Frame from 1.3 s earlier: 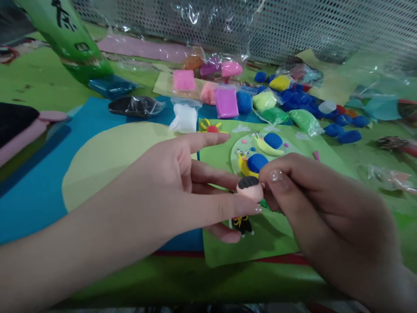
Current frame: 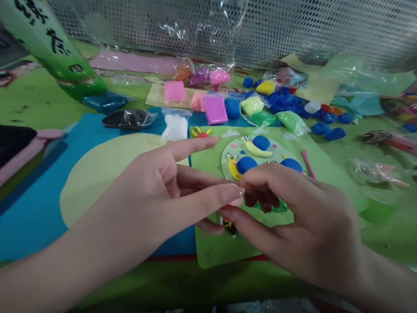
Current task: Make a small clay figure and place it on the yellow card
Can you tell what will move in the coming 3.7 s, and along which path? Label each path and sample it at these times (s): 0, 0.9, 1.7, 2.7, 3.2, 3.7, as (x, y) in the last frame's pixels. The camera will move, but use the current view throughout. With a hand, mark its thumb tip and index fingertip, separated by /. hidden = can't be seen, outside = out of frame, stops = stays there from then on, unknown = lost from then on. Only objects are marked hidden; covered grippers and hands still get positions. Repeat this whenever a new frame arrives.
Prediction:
peach clay head with black hair: (236, 199) (234, 190) (241, 196) (243, 204) (241, 200) (240, 200)
left hand: (237, 192)/(223, 141) (238, 171)/(219, 142) (248, 200)/(250, 189) (246, 225)/(238, 199) (242, 219)/(234, 194) (241, 217)/(243, 194)
right hand: (226, 201)/(242, 199) (226, 200)/(247, 198) (228, 212)/(253, 207) (249, 184)/(247, 208) (250, 187)/(254, 211) (242, 193)/(248, 210)

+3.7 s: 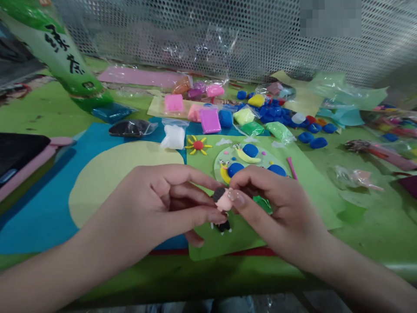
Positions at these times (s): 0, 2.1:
right hand: (224, 193)/(231, 208) (272, 149)/(267, 159)

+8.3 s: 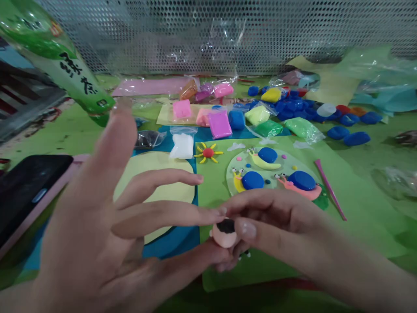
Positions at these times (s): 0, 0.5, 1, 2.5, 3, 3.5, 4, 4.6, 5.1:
peach clay head with black hair: hidden (223, 230) (225, 229) hidden (211, 206) (198, 183) (179, 189) stops
bag of white clay: (182, 146) (182, 146) (182, 146) (182, 146) (182, 146) (182, 146) (182, 146) (182, 146) (188, 135)
right hand: (225, 230)/(213, 218) (222, 213)/(210, 220) (219, 251)/(213, 228) unknown

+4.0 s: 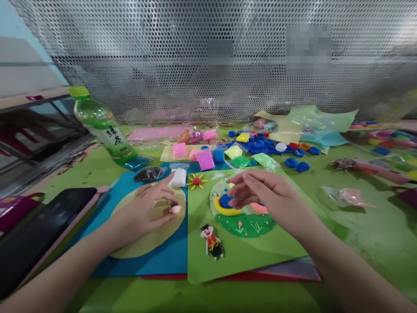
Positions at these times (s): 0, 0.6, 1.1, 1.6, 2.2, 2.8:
bag of white clay: (179, 177) (179, 177) (179, 176) (182, 167) (239, 185) (231, 202)
left hand: (175, 210)/(173, 197) (162, 175)/(160, 164) (178, 184)/(180, 161) (181, 176)/(177, 157) (213, 196)/(229, 175) (201, 197)/(215, 198)
right hand: (240, 174)/(231, 186) (266, 159)/(276, 186) (255, 170)/(274, 194) (245, 171)/(245, 172) (230, 197)/(231, 191) (238, 222)/(226, 212)

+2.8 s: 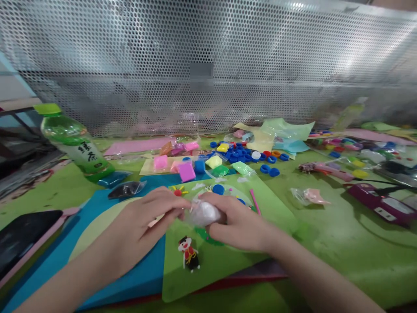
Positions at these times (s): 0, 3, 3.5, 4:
bag of white clay: (203, 212) (212, 237) (212, 185) (164, 208)
right hand: (211, 231)/(200, 223) (200, 258)/(195, 231) (201, 202)/(207, 191) unknown

